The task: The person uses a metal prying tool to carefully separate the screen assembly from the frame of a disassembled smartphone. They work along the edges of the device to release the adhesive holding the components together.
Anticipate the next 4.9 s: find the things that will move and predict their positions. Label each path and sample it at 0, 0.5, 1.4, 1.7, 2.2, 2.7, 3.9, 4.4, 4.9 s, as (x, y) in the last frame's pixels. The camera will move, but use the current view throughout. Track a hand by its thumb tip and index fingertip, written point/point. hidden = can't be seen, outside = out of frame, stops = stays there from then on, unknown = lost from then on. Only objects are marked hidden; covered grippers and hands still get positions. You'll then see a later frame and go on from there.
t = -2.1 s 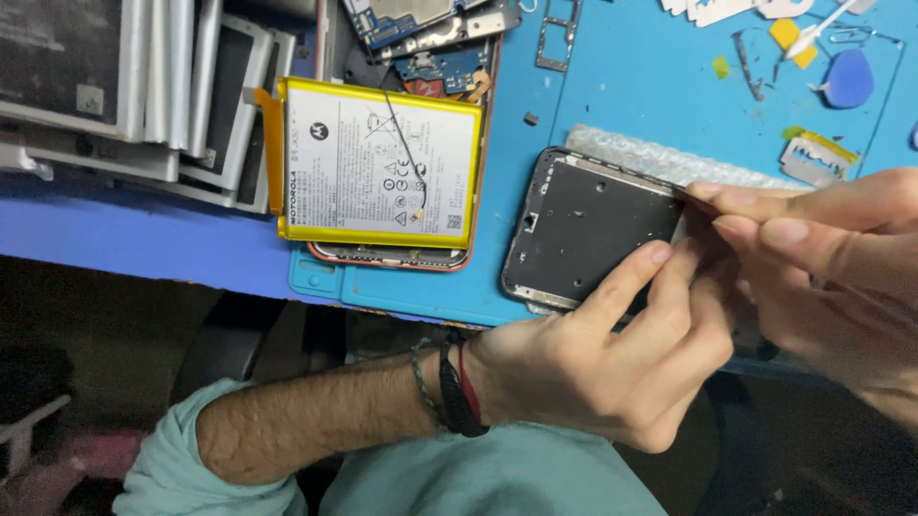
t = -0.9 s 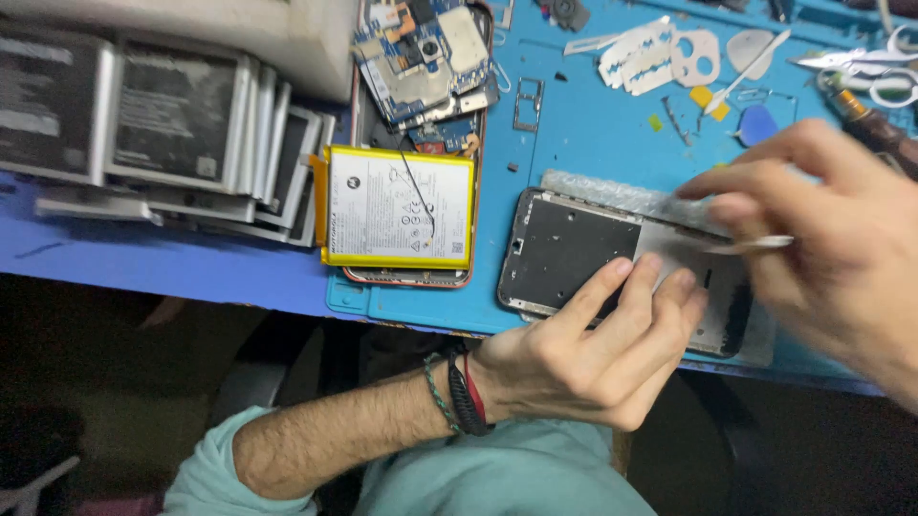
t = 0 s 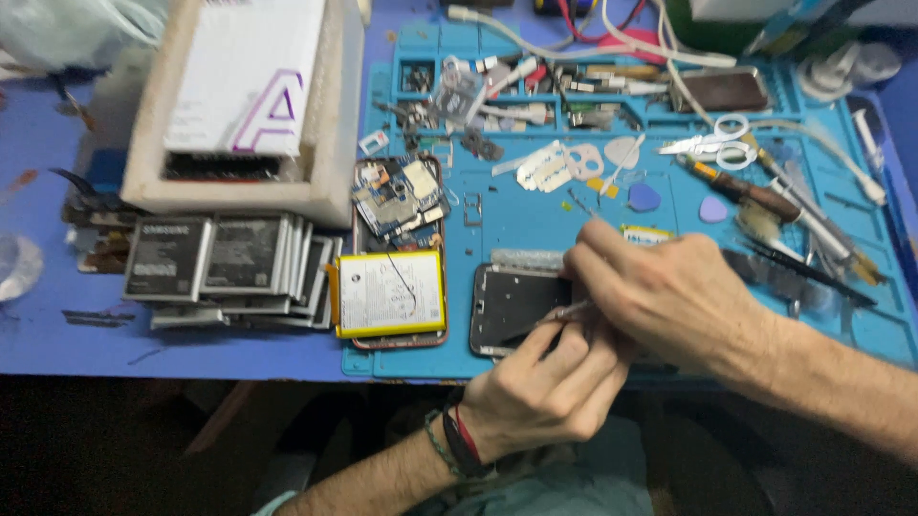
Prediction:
metal prying tool: (571, 310) (628, 303) (605, 251) (582, 307) (709, 269) hidden (684, 318) (677, 315) (688, 319)
left hand: (622, 359)/(622, 334) (614, 351)/(623, 321) (600, 350)/(609, 320) (591, 352)/(596, 326) (594, 340)/(604, 316) (595, 341)/(604, 314) (592, 342)/(601, 309) stops
right hand: (606, 262)/(605, 279) (614, 274)/(626, 275) (563, 271)/(566, 265) (589, 257)/(577, 262) (666, 244)/(696, 255) unknown

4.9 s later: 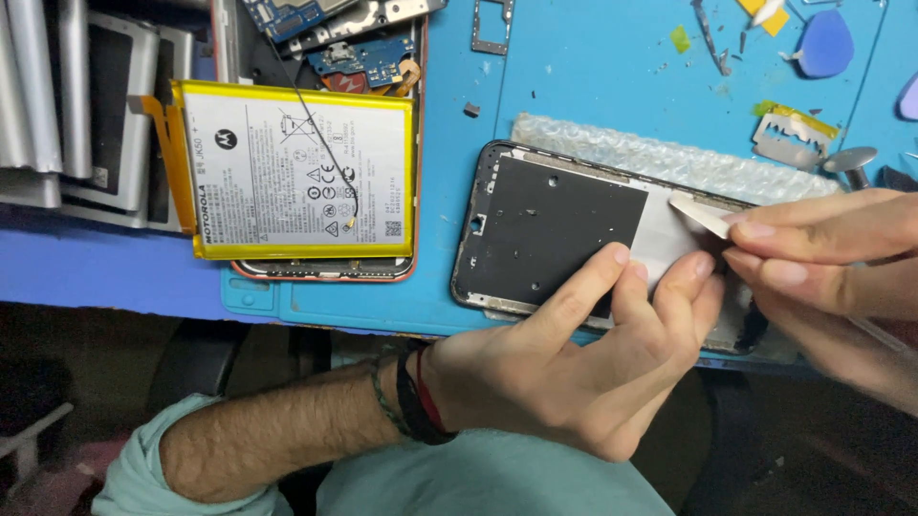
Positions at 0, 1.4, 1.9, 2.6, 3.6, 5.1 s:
metal prying tool: (782, 272) (755, 254) (779, 250) (779, 233) (788, 231) (859, 147)
left hand: (686, 350)/(706, 266) (678, 354)/(694, 265) (676, 356)/(704, 274) (675, 328)/(686, 268) (677, 318)/(683, 264) (669, 330)/(700, 278)
right hand: (751, 279)/(746, 254) (728, 258)/(712, 235) (732, 234)/(731, 220) (727, 232)/(732, 210) (723, 207)/(736, 217) (902, 169)/(874, 119)

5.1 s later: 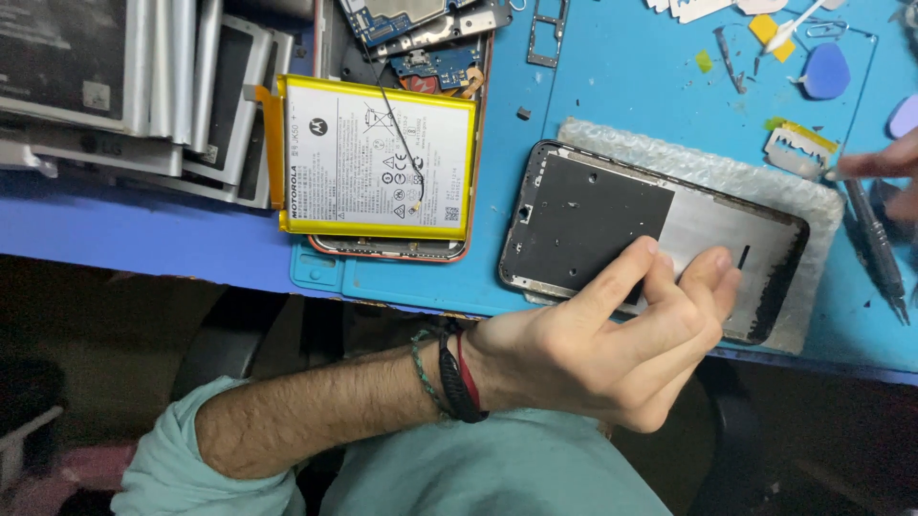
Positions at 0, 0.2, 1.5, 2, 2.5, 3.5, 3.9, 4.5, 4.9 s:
metal prying tool: (849, 172) (712, 145) hidden hidden (805, 243) (854, 333) (872, 367) (889, 320) (829, 319)
black and silver phone frame: (653, 241) (655, 243) (669, 242) (630, 235) (632, 215) (689, 238) (669, 251) (656, 254) (668, 251)
left hand: (700, 305)/(726, 262) (702, 323)/(724, 263) (720, 318)/(741, 269) (668, 307)/(679, 275) (713, 289)/(723, 227) (809, 347)/(789, 208) (782, 376)/(792, 241) (789, 354)/(779, 242) (793, 351)/(787, 254)
right hand: (887, 193)/(861, 147) (667, 193)/(668, 142) unknown

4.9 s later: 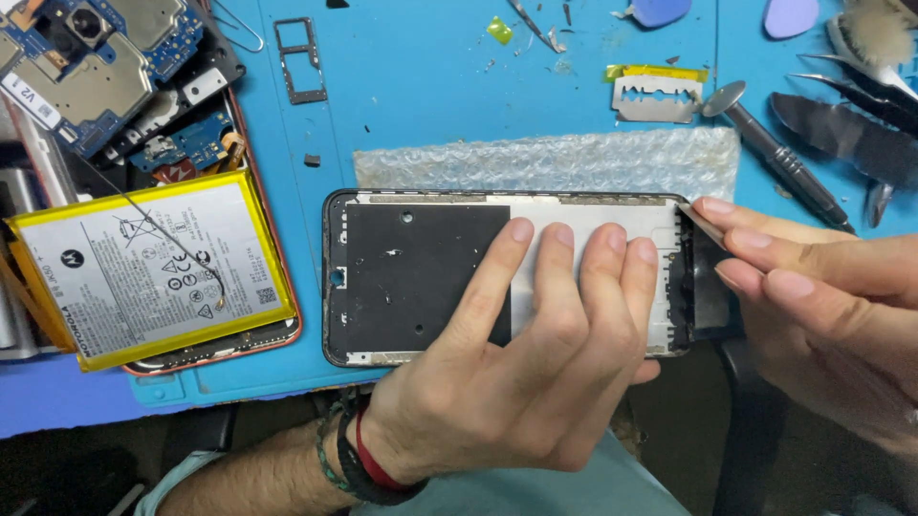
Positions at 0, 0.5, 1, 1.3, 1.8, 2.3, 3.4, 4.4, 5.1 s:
metal prying tool: (767, 275) (748, 263) (751, 257) (877, 232) (754, 273) (768, 247) (765, 231) (794, 184) (759, 202)
left hand: (665, 372)/(645, 246) (619, 296)/(631, 240) (620, 278)/(629, 240) (625, 290)/(633, 243) (616, 286)/(624, 241) (610, 306)/(621, 246) (602, 303)/(617, 252) stops
right hand: (750, 252)/(738, 244) (758, 298)/(722, 234) (759, 279)/(760, 264) (888, 300)/(826, 232) (758, 280)/(784, 287) (790, 269)/(744, 228) (746, 223)/(732, 207) (804, 172)/(767, 190) (749, 192)/(732, 196)

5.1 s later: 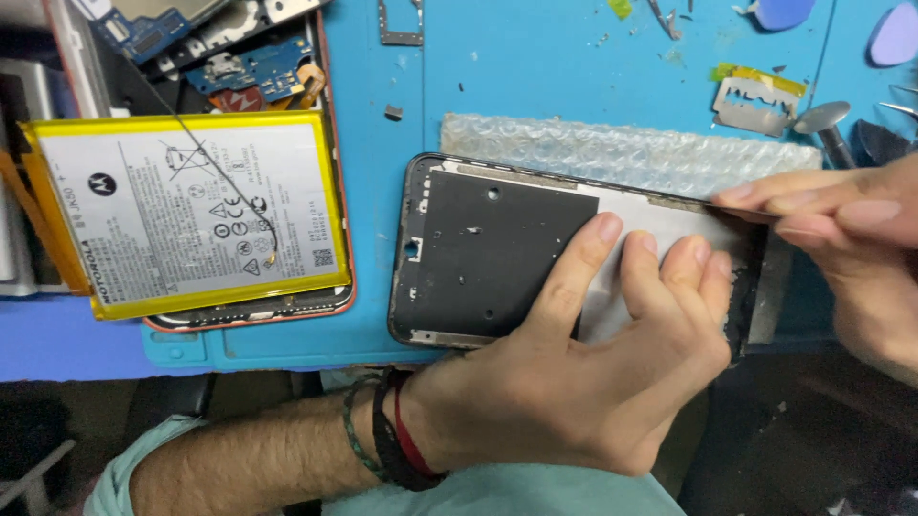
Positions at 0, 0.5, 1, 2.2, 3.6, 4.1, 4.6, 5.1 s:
metal prying tool: (810, 225) (782, 213) (831, 235) (815, 236) (805, 225) (810, 227) (802, 224) (859, 231)
left hand: (698, 308)/(708, 256) (688, 307)/(714, 256) (746, 365)/(718, 259) (719, 311)/(716, 262) (719, 349)/(719, 261) (703, 320)/(718, 260) (697, 329)/(714, 261) (708, 315)/(715, 262)
right hand: (805, 214)/(781, 216) (752, 202)/(718, 214) (827, 223)/(795, 224) (818, 217)/(790, 220) (808, 207)/(763, 211) (802, 208)/(780, 223) (783, 203)/(764, 218) (888, 233)/(842, 232)

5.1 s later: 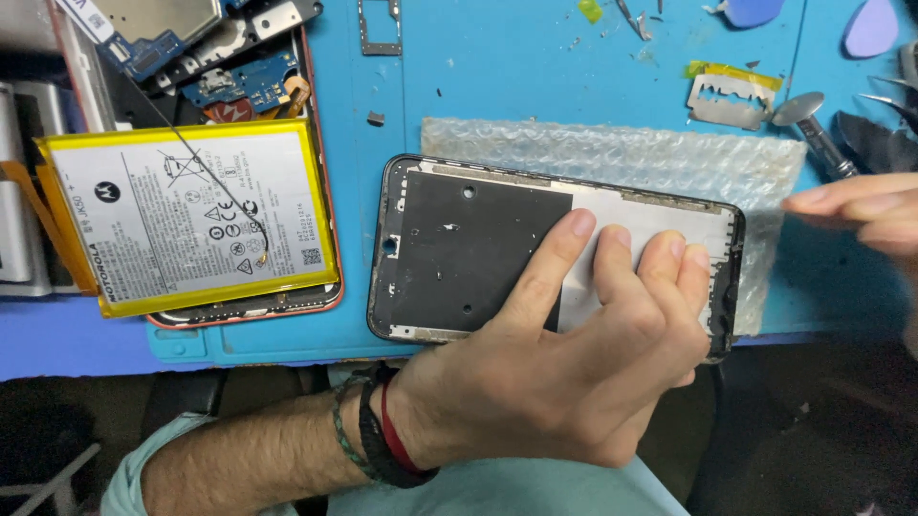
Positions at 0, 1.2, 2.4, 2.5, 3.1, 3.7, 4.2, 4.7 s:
metal prying tool: (853, 222) (799, 226) (808, 216) (782, 212) (780, 216) (805, 216) (802, 211) (781, 210)
left hand: (680, 302)/(688, 251) (700, 343)/(687, 250) (656, 300)/(685, 246) (653, 293)/(685, 245) (658, 308)/(688, 247) (660, 309)/(684, 251) (650, 290)/(678, 246) (653, 293)/(682, 242)
right hand: (882, 223)/(838, 224) (786, 199)/(773, 222) (791, 200)/(797, 210) (769, 185)/(769, 212) (783, 202)/(805, 213) (784, 192)/(775, 211) (796, 192)/(780, 197) (773, 190)/(758, 206)

